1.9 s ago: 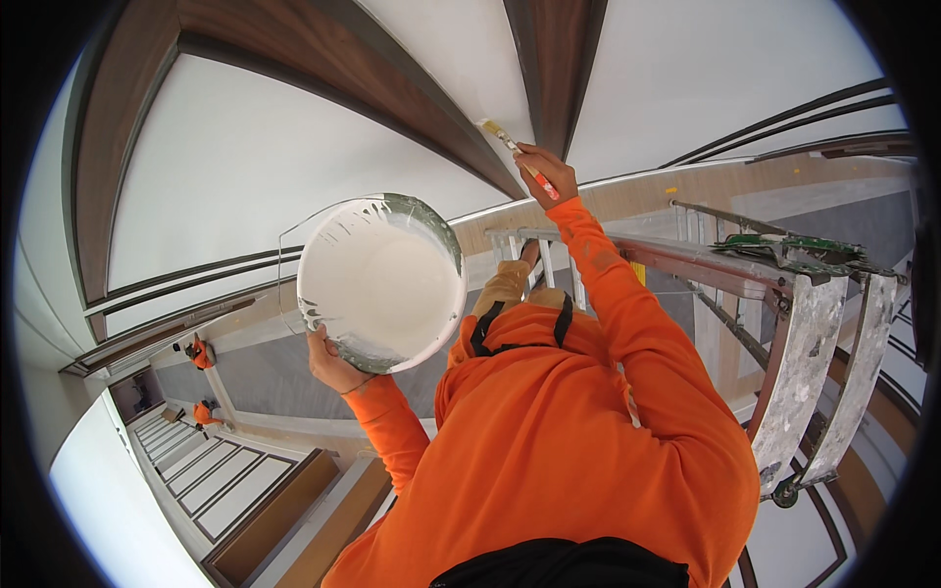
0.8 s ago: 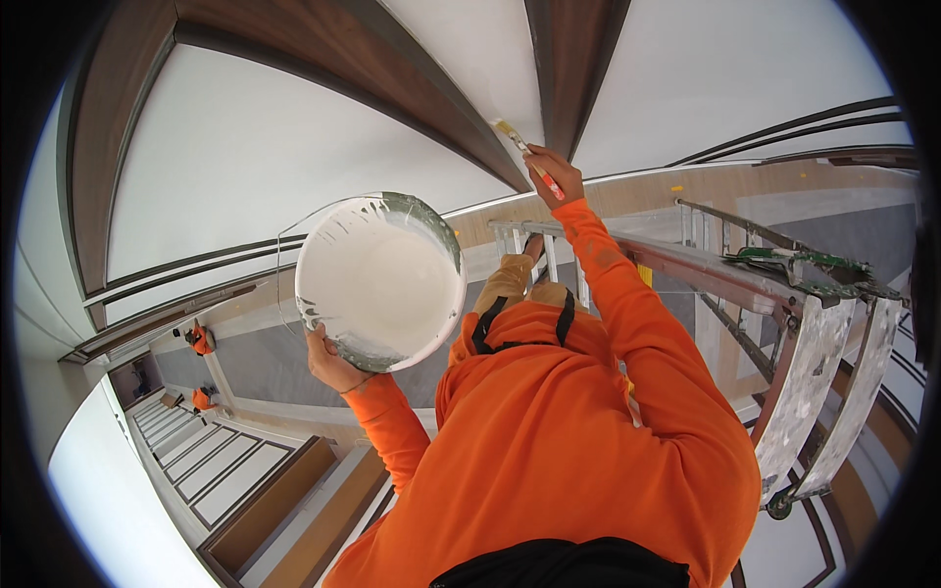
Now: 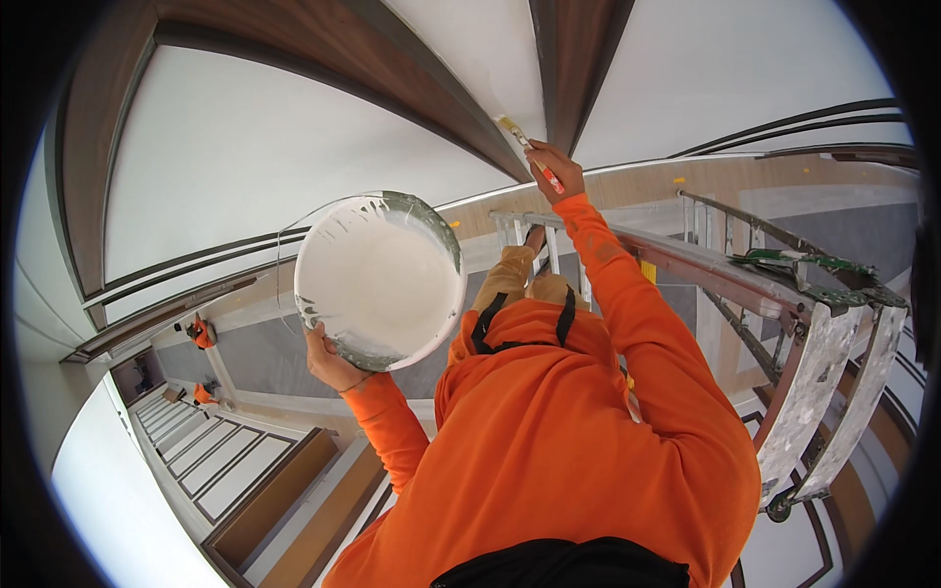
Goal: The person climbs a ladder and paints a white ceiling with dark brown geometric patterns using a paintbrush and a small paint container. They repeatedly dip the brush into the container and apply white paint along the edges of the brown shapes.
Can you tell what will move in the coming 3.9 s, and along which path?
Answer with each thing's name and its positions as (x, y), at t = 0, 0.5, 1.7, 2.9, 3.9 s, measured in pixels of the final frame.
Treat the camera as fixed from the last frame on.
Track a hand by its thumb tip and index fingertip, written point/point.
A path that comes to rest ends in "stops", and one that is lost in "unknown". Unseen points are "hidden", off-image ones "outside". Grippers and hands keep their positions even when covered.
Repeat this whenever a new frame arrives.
paintbrush with orange-tipped handle: (531, 151) (534, 154) (544, 157) (550, 114) (538, 99)
left hand: (315, 325)/(323, 350) (314, 327)/(323, 352) (314, 324)/(324, 345) (332, 329)/(346, 349) (341, 322)/(348, 311)
right hand: (532, 162)/(529, 151) (535, 164)/(533, 153) (543, 164)/(541, 154) (547, 124)/(545, 113) (532, 105)/(526, 96)

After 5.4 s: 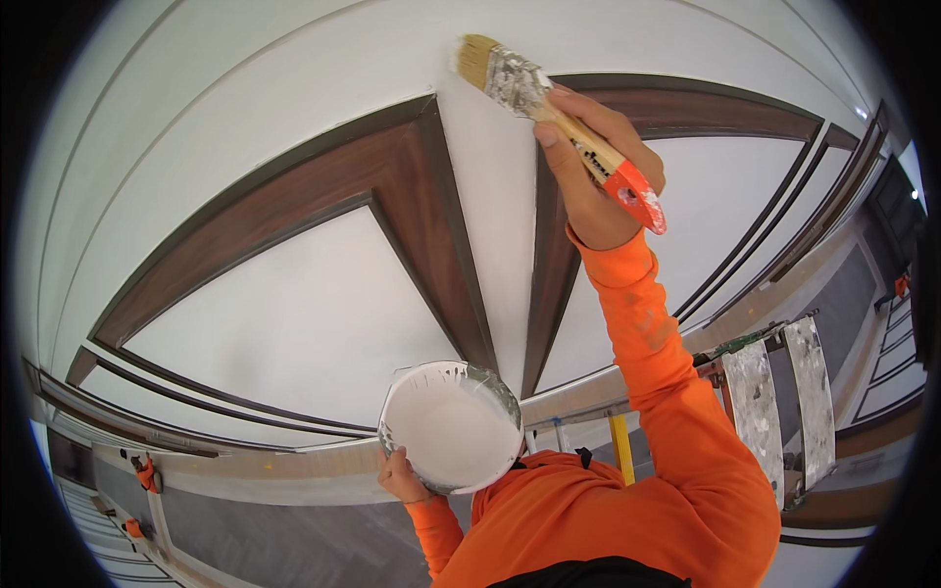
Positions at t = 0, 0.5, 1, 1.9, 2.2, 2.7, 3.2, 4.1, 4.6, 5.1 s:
white paint bucket: (451, 428) (449, 426) (455, 425) (455, 424) (455, 425) (454, 425) (457, 423) (461, 419) (460, 417) (464, 412)
paintbrush with orange-tipped handle: (559, 122) (555, 145) (551, 162) (546, 185) (542, 194) (545, 217) (540, 244) (570, 196) (559, 288) (583, 250)
left hand: (396, 449)/(403, 454) (396, 448)/(401, 446) (403, 446)/(409, 449) (402, 444)/(408, 449) (403, 444)/(412, 451) (402, 448)/(407, 466) (405, 443)/(414, 456) (407, 439)/(413, 440) (410, 438)/(415, 436) (405, 433)/(414, 432)
right hand: (545, 130)/(555, 97) (543, 153)/(542, 127) (540, 172)/(531, 147) (540, 197)/(529, 175) (539, 206)/(526, 184) (541, 228)/(531, 208) (541, 256)/(529, 236) (562, 201)/(552, 185) (556, 293)/(551, 283) (593, 250)/(589, 235)

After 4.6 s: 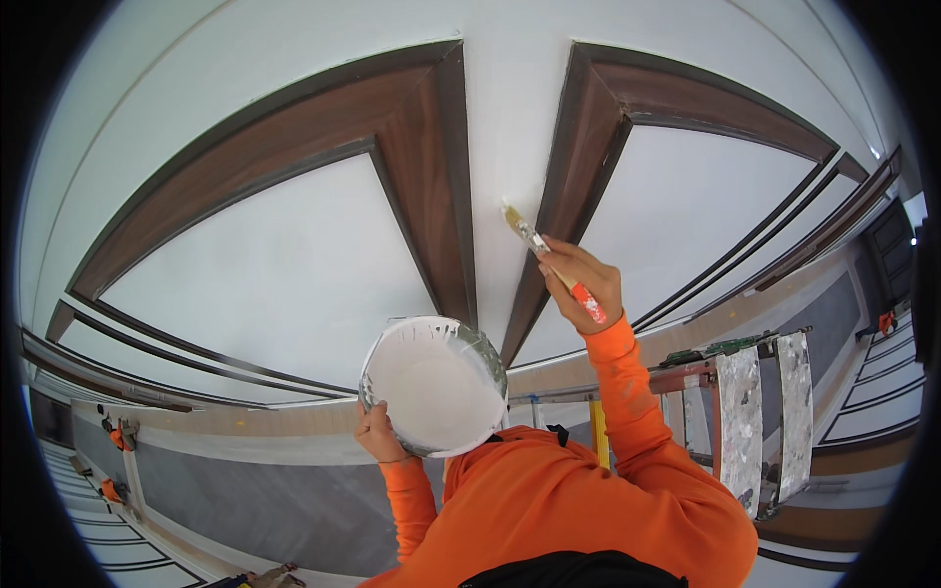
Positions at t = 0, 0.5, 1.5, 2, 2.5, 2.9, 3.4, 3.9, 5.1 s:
white paint bucket: (434, 387) (438, 382) (455, 376) (457, 378) (458, 371) (461, 366) (451, 366) (460, 367) (459, 357)
paintbrush with orange-tipped handle: (551, 260) (583, 221) (470, 387) (480, 368) (526, 335) (533, 339) (542, 353) (549, 335) (570, 306)
left hand: (380, 405)/(386, 403) (375, 399)/(385, 399) (400, 399)/(411, 421) (402, 401)/(413, 418) (400, 396)/(408, 416) (399, 385)/(408, 400) (385, 388)/(396, 415) (391, 386)/(400, 378) (378, 374)/(383, 395)
right hand: (547, 265)/(544, 254) (594, 222)/(591, 207) (470, 397)/(466, 391) (476, 379)/(467, 371) (535, 331)/(528, 319) (539, 352)/(539, 333) (542, 362)/(537, 350) (561, 311)/(567, 327) (570, 334)/(585, 317)

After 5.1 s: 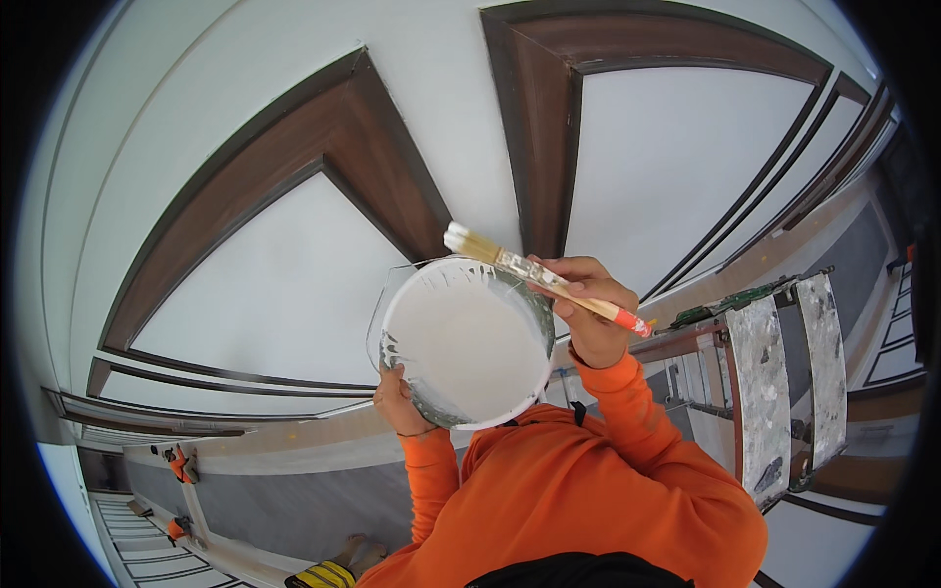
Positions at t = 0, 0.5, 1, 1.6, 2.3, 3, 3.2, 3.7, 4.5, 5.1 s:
white paint bucket: (468, 343) (432, 374) (441, 376) (441, 376) (438, 379) (437, 376) (440, 379) (441, 381) (449, 372) (460, 353)
paintbrush with orange-tipped handle: (547, 279) (506, 242) (497, 220) (497, 228) (495, 237) (496, 241) (498, 241) (500, 249) (500, 269) (547, 221)
left hand: (391, 369)/(398, 388) (367, 401)/(372, 421) (377, 404)/(382, 426) (376, 402)/(383, 425) (373, 403)/(380, 426) (371, 399)/(375, 423) (374, 399)/(377, 423) (375, 402)/(378, 426) (388, 388)/(387, 410) (398, 376)/(403, 395)
right hand: (552, 309)/(562, 289) (495, 251)/(492, 249) (478, 219)/(482, 224) (488, 230)/(483, 228) (490, 239)/(484, 236) (488, 245)/(486, 242) (489, 247)/(486, 244) (491, 255)/(489, 250) (496, 274)/(490, 268) (544, 230)/(548, 210)

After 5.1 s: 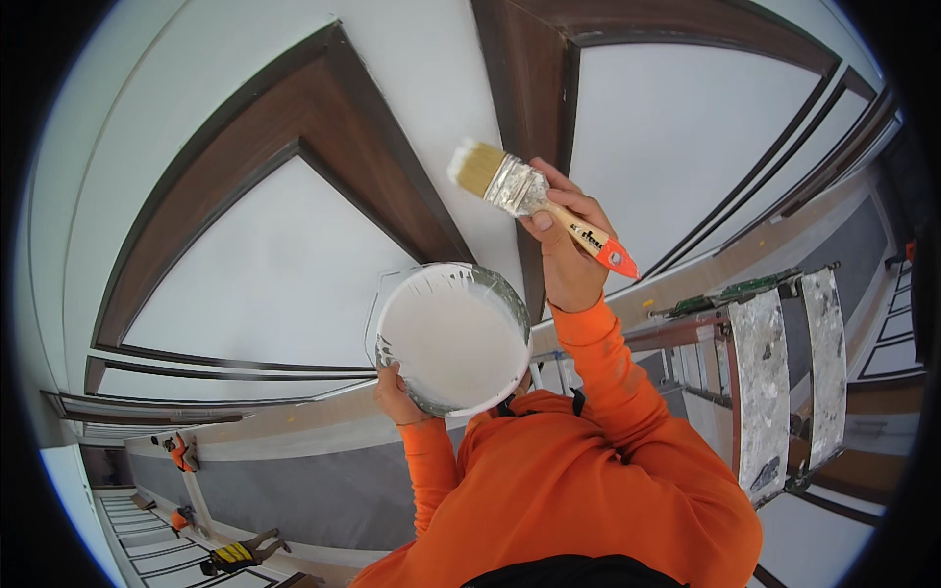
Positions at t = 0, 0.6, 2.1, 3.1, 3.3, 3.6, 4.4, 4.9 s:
white paint bucket: (451, 340) (446, 346) (441, 353) (442, 357) stops
paintbrush with orange-tipped handle: (541, 204) (482, 153) (409, 83) (410, 96) (414, 99) (422, 103) (435, 113) (441, 117)
right hand: (537, 214)/(542, 193) (467, 161)/(457, 171) (398, 72)/(397, 84) (399, 94)/(402, 97) (403, 95)/(407, 98) (409, 101)/(410, 105) (425, 111)/(424, 119) (429, 118)/(428, 124)

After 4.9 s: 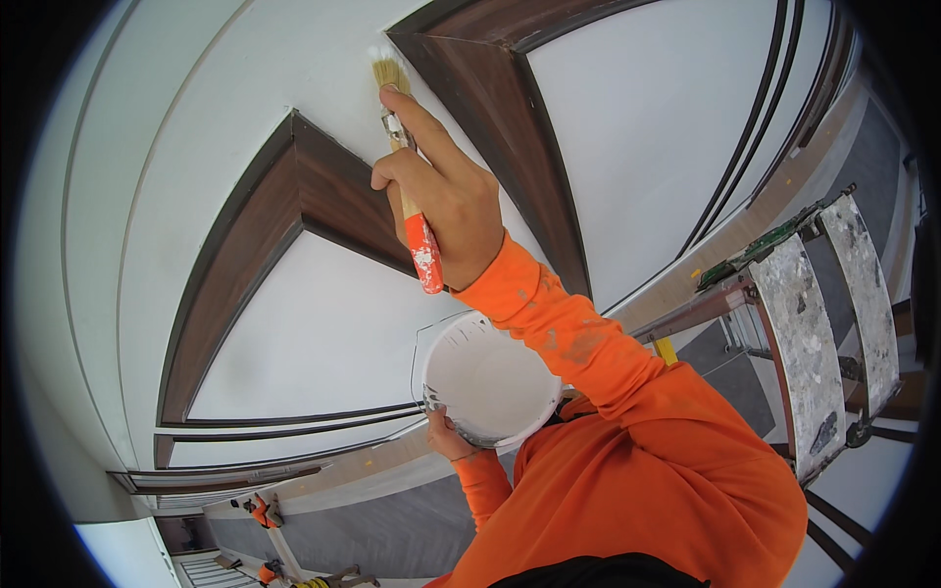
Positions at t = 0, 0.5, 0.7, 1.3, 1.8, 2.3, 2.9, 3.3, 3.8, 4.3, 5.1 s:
paintbrush with orange-tipped handle: (406, 168) (412, 174) (415, 175) (423, 179) (431, 185) (438, 189) (445, 193) (452, 196) (461, 198) (468, 199) (480, 204)
left hand: (435, 407)/(442, 426) (437, 409)/(443, 430) (437, 410)/(443, 430) (438, 412)/(447, 427) (436, 409)/(442, 430) (436, 410)/(444, 428) (437, 412)/(445, 431) (444, 410)/(453, 423) (447, 410)/(456, 425) (453, 407)/(459, 416) (453, 404)/(461, 420)
right hand: (397, 170)/(394, 179) (403, 176)/(401, 185) (406, 177)/(403, 185) (412, 188)/(416, 194) (422, 187)/(421, 196) (428, 196)/(431, 204) (435, 194)/(435, 204) (440, 201)/(442, 211) (449, 202)/(449, 213) (462, 203)/(454, 213) (473, 209)/(467, 220)

